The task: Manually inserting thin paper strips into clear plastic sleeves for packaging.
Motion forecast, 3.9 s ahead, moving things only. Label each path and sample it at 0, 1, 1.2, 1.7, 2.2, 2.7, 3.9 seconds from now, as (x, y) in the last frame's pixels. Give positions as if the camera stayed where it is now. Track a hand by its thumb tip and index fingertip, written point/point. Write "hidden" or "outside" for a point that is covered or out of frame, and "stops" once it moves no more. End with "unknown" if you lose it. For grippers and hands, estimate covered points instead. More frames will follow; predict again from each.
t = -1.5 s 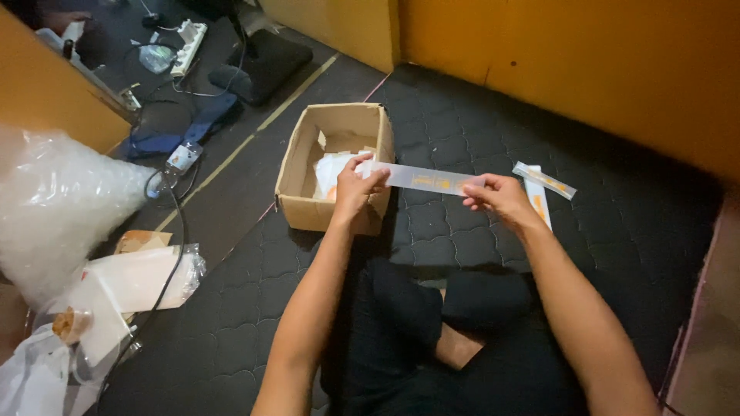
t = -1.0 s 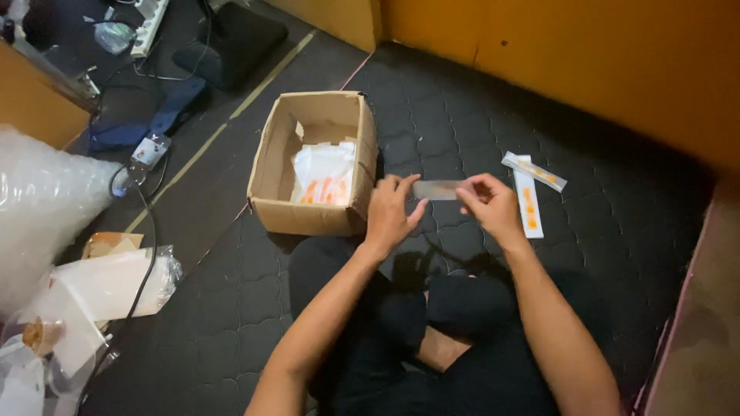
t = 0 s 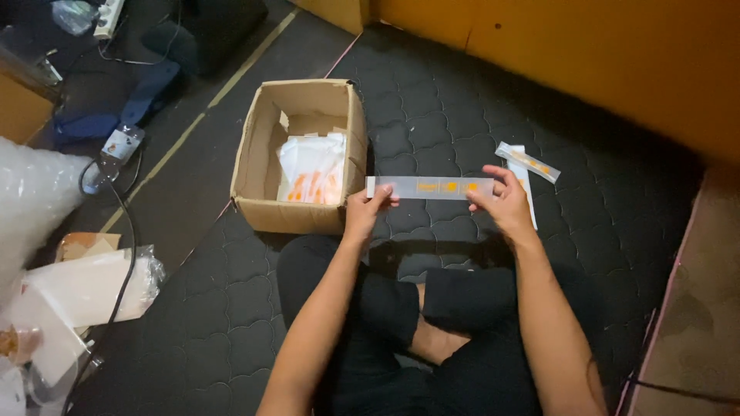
clear plastic sleeve with orange print: (430, 188) (432, 189) (432, 190) (434, 192) (447, 208) (446, 217) (447, 225)
left hand: (392, 186)/(393, 192) (392, 187)/(394, 192) (393, 189)/(395, 192) (397, 194)/(397, 198) (438, 254)/(438, 253) (440, 260)/(440, 259) (440, 271)/(437, 271)
right hand: (466, 197)/(486, 169) (475, 191)/(477, 189) (474, 192)/(476, 191) (469, 190)/(475, 190) (450, 165)/(457, 161) (453, 171)/(457, 169) (455, 178)/(451, 179)

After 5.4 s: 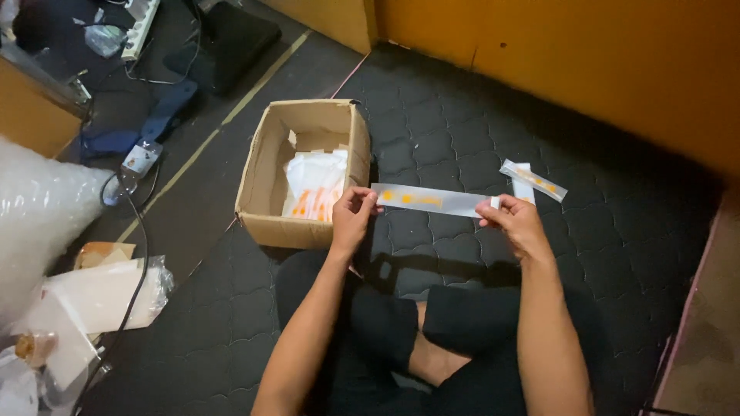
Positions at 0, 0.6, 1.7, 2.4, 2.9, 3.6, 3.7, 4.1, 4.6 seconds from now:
clear plastic sleeve with orange print: (435, 201) (436, 205) (444, 203) (435, 232) (436, 229) stops
left hand: (374, 193)/(373, 191) (375, 199)/(376, 198) (389, 205)/(389, 201) (438, 294)/(442, 290) (438, 290)/(443, 289) (437, 291)/(444, 289) (438, 290)/(444, 288) (441, 289)/(446, 287) (438, 278)/(452, 281)
right hand: (481, 208)/(483, 203) (482, 208)/(485, 203) (476, 203)/(483, 200) (434, 195)/(436, 195) (439, 191)/(441, 189) (440, 193)/(442, 193) stops

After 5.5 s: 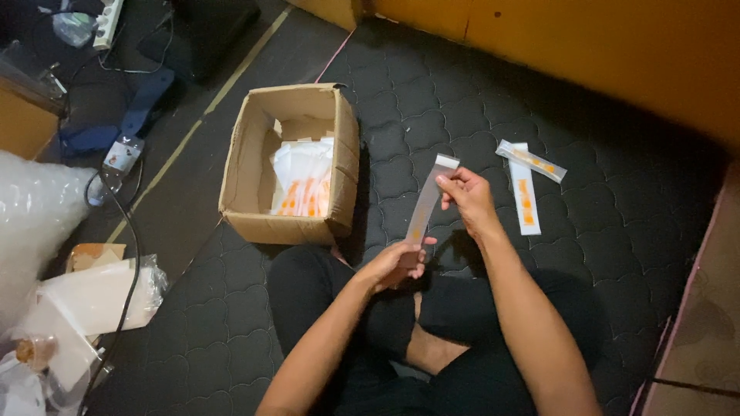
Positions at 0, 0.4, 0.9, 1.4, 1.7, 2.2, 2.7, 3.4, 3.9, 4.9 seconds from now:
clear plastic sleeve with orange print: (424, 208) (428, 215) (416, 225) (405, 236) (406, 234) (418, 225) (410, 241) (451, 208) (445, 214) (442, 216)
left hand: (421, 244)/(431, 248) (409, 209)/(417, 205) (397, 196)/(406, 165) (409, 192)/(406, 167) (406, 188)/(404, 169) (421, 206)/(422, 195) (410, 191)/(410, 185) (390, 205)/(387, 204) (387, 209)/(385, 206) (385, 209)/(384, 205)
right hand: (436, 179)/(441, 178) (447, 225)/(447, 217) (444, 270)/(424, 253) (408, 286)/(401, 277) (410, 288)/(416, 258) (422, 207)/(418, 203) (396, 287)/(392, 286) (500, 213)/(498, 214) (493, 219)/(494, 224) (474, 228)/(474, 231)

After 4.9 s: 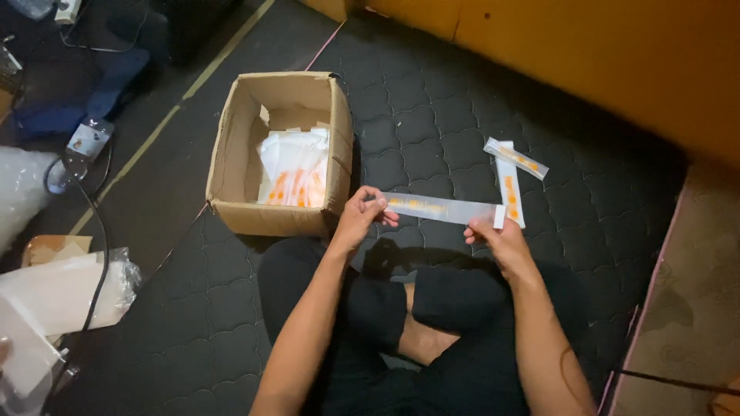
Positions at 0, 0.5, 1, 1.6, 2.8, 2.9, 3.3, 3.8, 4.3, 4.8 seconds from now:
clear plastic sleeve with orange print: (441, 209) (438, 198) (429, 206) (428, 207) (405, 175) (408, 182) (409, 189) (406, 193) (406, 195) (424, 201)
left hand: (384, 201)/(383, 197) (413, 259)/(424, 250) (427, 275)/(434, 269) (425, 272)/(433, 264) (383, 150)/(377, 166) (371, 166)/(368, 176) (367, 182)/(367, 186) (358, 181)/(362, 185) (358, 184)/(361, 187) (376, 224)/(380, 219)
right hand: (471, 221)/(470, 224) (458, 167)/(458, 170) (438, 172)/(439, 172) (439, 174)/(438, 174) (431, 209)/(431, 202) (443, 199)/(442, 195) (456, 197)/(454, 193) (447, 202)/(448, 202) (447, 202)/(449, 203) (462, 181)/(464, 181)

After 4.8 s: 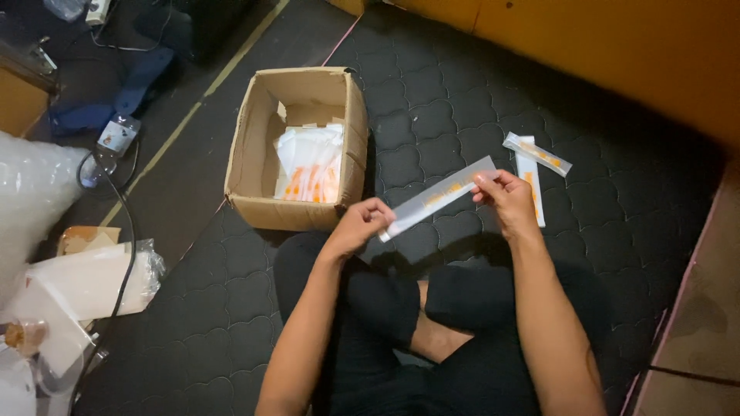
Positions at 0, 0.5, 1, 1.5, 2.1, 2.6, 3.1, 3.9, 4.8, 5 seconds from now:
clear plastic sleeve with orange print: (437, 198) (446, 217) (447, 228) (442, 227) (434, 219) (436, 223) (447, 214) (428, 197) (449, 219) (447, 219)
left hand: (388, 220)/(392, 215) (425, 265)/(428, 271) (437, 283)/(441, 286) (432, 281)/(456, 270) (431, 278)/(447, 271) (440, 289)/(444, 269) (444, 257)/(446, 263) (439, 244)/(441, 245) (450, 279)/(453, 277) (448, 277)/(453, 275)
right hand: (477, 177)/(479, 177) (465, 171)/(467, 176) (453, 176)/(454, 179) (450, 180)/(462, 178) (443, 172)/(444, 165) (434, 178)/(440, 168) (456, 170)/(462, 161) (427, 220)/(425, 204) (439, 164)/(436, 180) (439, 150)/(438, 170)

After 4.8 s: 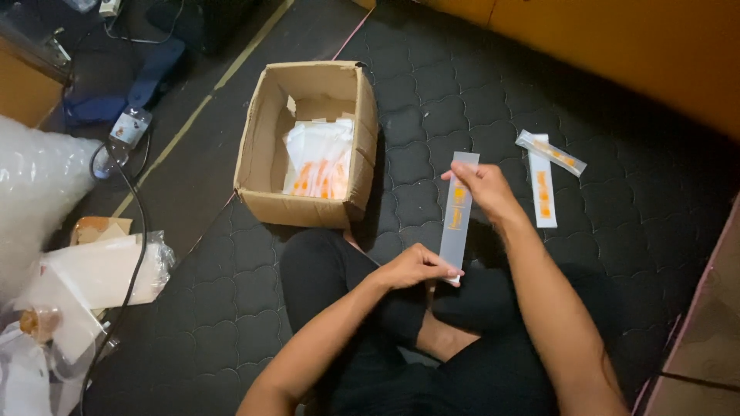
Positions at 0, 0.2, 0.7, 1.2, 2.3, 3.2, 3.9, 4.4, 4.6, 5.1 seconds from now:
clear plastic sleeve with orange print: (458, 217) (457, 217) (453, 222) (470, 201) (457, 220) (470, 176) (486, 189) (535, 187) (540, 187) (544, 180)
narrow plastic sleeve with orange print: (552, 153) (552, 153) (552, 153) (552, 153) (552, 153) (552, 153) (552, 150) (583, 151) (578, 153) (565, 153)
left hand: (457, 277)/(461, 276) (456, 276)/(461, 274) (453, 274)/(460, 272) (437, 243)/(442, 243) (439, 180)/(440, 176) (466, 158)/(464, 157) (483, 177)/(483, 179) (529, 169)/(528, 171) (532, 170)/(529, 176) (528, 174)/(526, 170)
right hand: (450, 160)/(446, 176) (450, 146)/(448, 166) (438, 150)/(449, 179) (498, 142)/(496, 154) (452, 226)/(453, 218) (512, 225)/(517, 212) (557, 173)/(567, 156) (574, 177)/(588, 168) (574, 179)/(582, 172) (561, 178)/(569, 173)

